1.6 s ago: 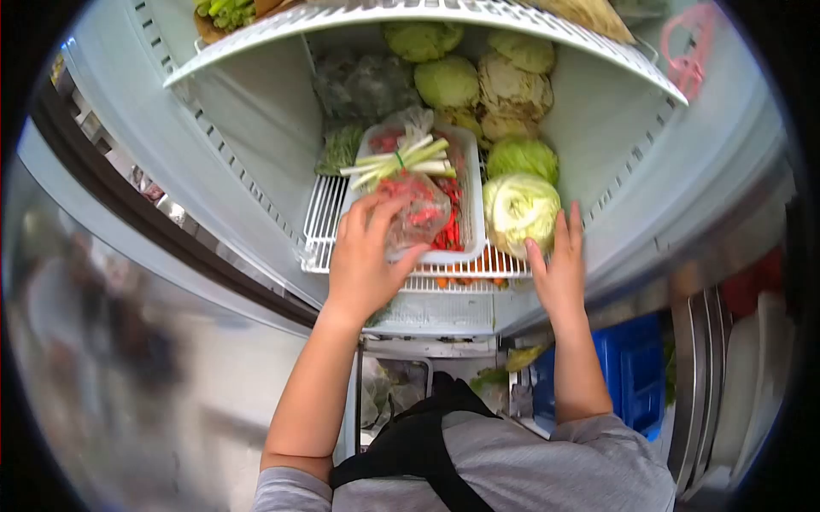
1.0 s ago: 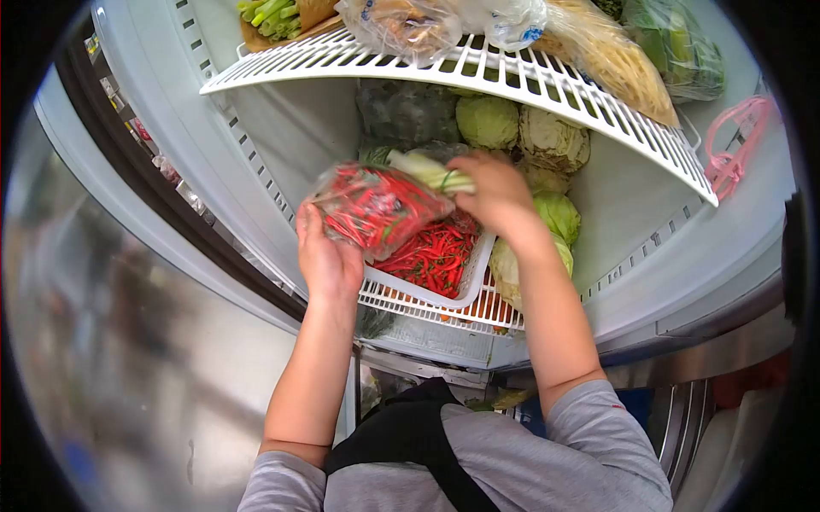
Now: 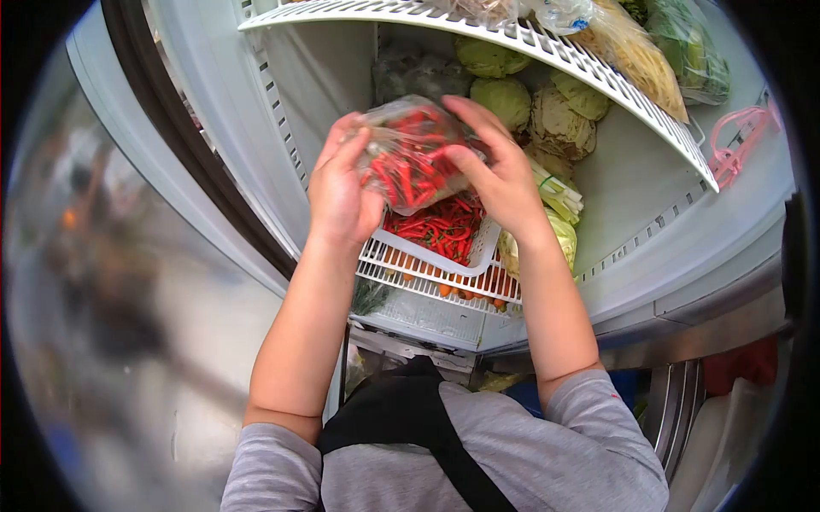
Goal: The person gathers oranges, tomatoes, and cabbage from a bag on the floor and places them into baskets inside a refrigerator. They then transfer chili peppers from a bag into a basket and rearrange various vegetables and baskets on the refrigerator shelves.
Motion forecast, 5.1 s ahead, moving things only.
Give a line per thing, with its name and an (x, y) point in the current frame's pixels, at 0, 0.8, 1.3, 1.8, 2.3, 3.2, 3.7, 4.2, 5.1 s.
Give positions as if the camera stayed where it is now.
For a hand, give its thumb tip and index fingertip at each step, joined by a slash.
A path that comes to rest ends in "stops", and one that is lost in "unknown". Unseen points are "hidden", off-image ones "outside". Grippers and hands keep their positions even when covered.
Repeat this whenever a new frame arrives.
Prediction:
clear plastic bag of red chilies: (416, 156) (449, 203) (466, 191) (483, 161) (450, 202) (450, 156) (449, 132) (447, 131) (402, 136)
left hand: (357, 124)/(363, 110) (453, 160)/(457, 170) (405, 149)/(426, 159) (480, 203)/(444, 131) (422, 186)/(401, 164) (417, 121)/(419, 111) (414, 93)/(416, 87) (415, 99)/(419, 99) (369, 109)/(401, 117)
right hand: (450, 142)/(451, 111) (468, 140)/(465, 136) (506, 130)/(497, 130) (519, 95)/(506, 99) (471, 173)/(475, 148) (495, 105)/(493, 98) (492, 82)/(490, 76) (486, 92)/(478, 80) (455, 119)/(448, 110)

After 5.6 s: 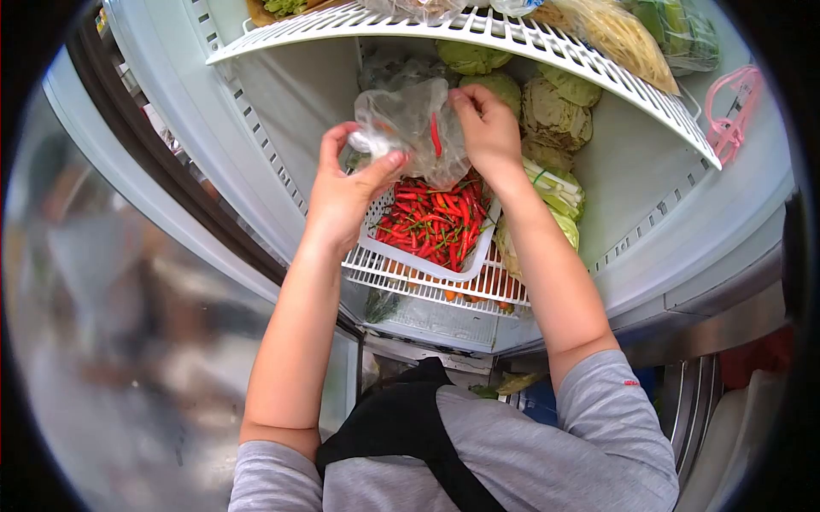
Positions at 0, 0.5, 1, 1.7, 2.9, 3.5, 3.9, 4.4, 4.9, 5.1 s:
clear plastic bag of red chilies: (410, 131) (428, 149) (433, 163) (421, 168) (411, 136) (402, 130) (373, 133) (384, 156) (403, 203) (405, 203)
clear plastic bag of red chilies: (440, 158) (440, 158) (440, 158) (440, 158) (440, 158) (440, 158) (440, 159) (445, 112) (434, 162) (436, 166)
left hand: (372, 137)/(364, 128) (379, 111)/(377, 121) (405, 137)/(394, 131) (412, 137)/(391, 130) (386, 129)/(385, 95) (383, 129)/(387, 95) (358, 132)/(364, 115) (379, 139)/(370, 134) (410, 116)/(432, 137) (400, 118)/(419, 132)
right hand: (458, 87)/(459, 88) (471, 100)/(475, 95) (457, 120)/(455, 121) (458, 111)/(451, 116) (469, 86)/(423, 83) (426, 82)/(412, 79) (449, 145)/(452, 142) (479, 55)/(471, 48) (433, 102)/(426, 103) (444, 103)/(438, 105)

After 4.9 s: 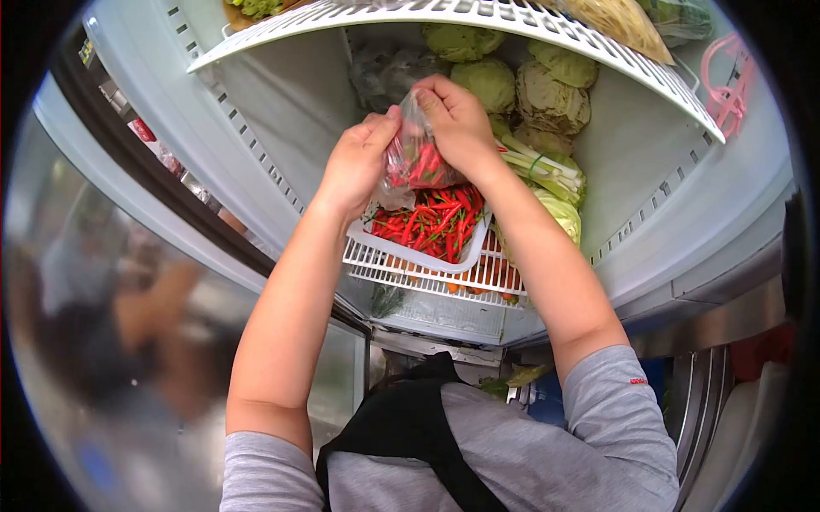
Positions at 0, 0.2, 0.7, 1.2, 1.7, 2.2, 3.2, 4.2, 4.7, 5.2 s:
clear plastic bag of red chilies: (392, 195) (395, 195) (407, 177) (420, 201) (410, 200) (407, 188) (406, 190) (383, 177) (372, 160) (385, 166)
clear plastic bag of red chilies: (419, 151) (421, 155) (438, 131) (427, 157) (462, 144) (455, 152) (453, 138) (427, 111) (432, 89) (434, 83)
left hand: (393, 106)/(418, 126) (384, 109)/(405, 122) (374, 95)/(372, 118) (404, 142)/(398, 144) (418, 140)/(407, 136) (411, 123)/(405, 121) (428, 119)/(412, 99) (395, 91)/(399, 95) (388, 68)/(387, 75) (403, 83)/(386, 53)
right hand: (417, 90)/(411, 93) (429, 90)/(423, 93) (428, 67)/(435, 66) (433, 154)/(434, 134) (499, 103)/(495, 92) (499, 118)/(498, 111) (424, 43)/(426, 34) (461, 64)/(455, 58) (479, 31)/(481, 19) (483, 33)/(488, 21)

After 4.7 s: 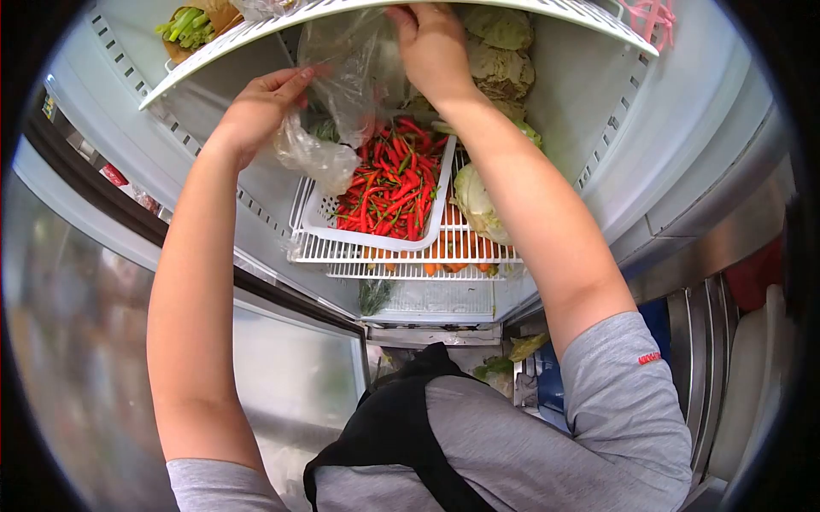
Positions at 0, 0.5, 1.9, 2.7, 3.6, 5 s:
clear plastic bag of red chilies: (318, 156) (329, 159) (350, 205) (393, 145) (389, 165) (417, 133)
clear plastic bag of red chilies: (355, 77) (358, 72) (349, 148) (332, 72) (364, 61) (373, 96)
left hand: (315, 67)/(319, 75) (328, 78)/(315, 55) (301, 149)/(309, 129) (321, 111)/(302, 80) (306, 117)/(299, 108) (346, 149)/(347, 150)
right hand: (396, 14)/(398, 3) (400, 15)/(406, 3) (401, 197)/(393, 174) (403, 100)/(386, 82) (385, 106)/(377, 105) (423, 97)/(418, 89)

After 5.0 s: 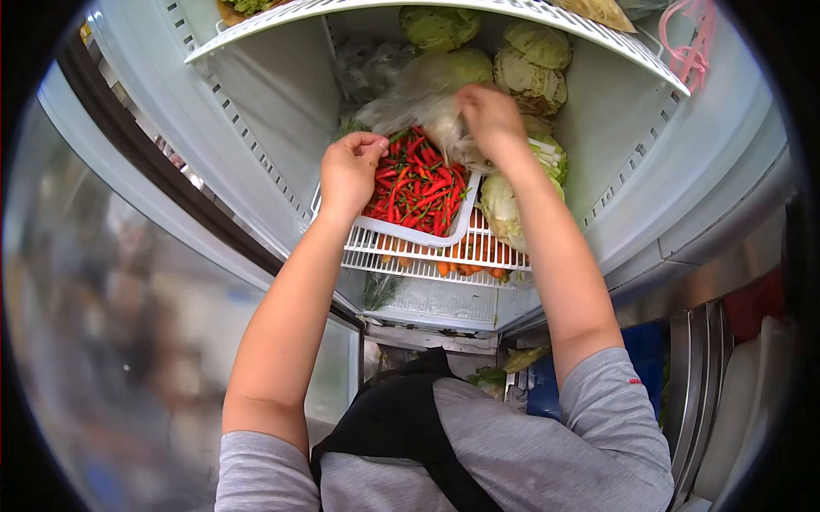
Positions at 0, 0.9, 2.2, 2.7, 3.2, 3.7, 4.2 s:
clear plastic bag of red chilies: (455, 134) (340, 285) hidden hidden hidden hidden hidden
clear plastic bag of red chilies: (416, 92) (326, 262) hidden hidden hidden hidden hidden
white basket of red chilies: (410, 183) (410, 183) (410, 183) (410, 183) (404, 197) (390, 271) (323, 419)
left hand: (385, 139)/(384, 140) (315, 277)/(333, 260) (380, 373)/(366, 359) (366, 299)/(360, 287) (392, 257)/(363, 238) (359, 381)/(315, 341) (150, 462)/(172, 459)
right hand: (465, 101)/(461, 93) (362, 313)/(349, 305) (487, 476)/(497, 467) (488, 388)/(492, 376) (494, 244)/(510, 214) (500, 247)/(469, 228) unknown

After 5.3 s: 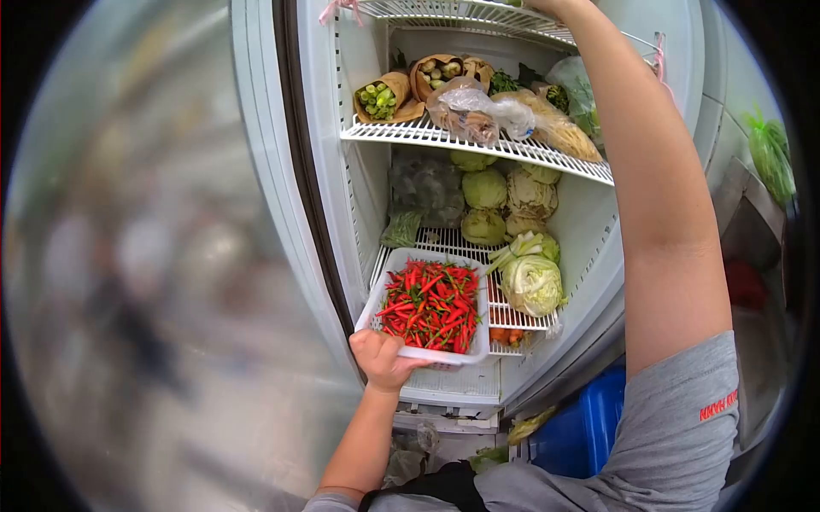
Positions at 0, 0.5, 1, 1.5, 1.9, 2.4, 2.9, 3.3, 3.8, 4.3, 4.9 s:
white basket of red chilies: (428, 306) (422, 269) (429, 270) (430, 272) (430, 272) hidden hidden hidden hidden hidden hidden
white basket of bell peppers: outside outside outside (543, 192) (573, 409) (461, 441) (451, 382) (451, 393) stops
large clear bag of green vegetables: (406, 466) (406, 466) (406, 466) (406, 466) (406, 466) (406, 466) (384, 444) (379, 449) (382, 454) (377, 468) (374, 465)
left hand: (438, 357)/(397, 344) (414, 321)/(395, 292) (423, 326)/(379, 291) unknown

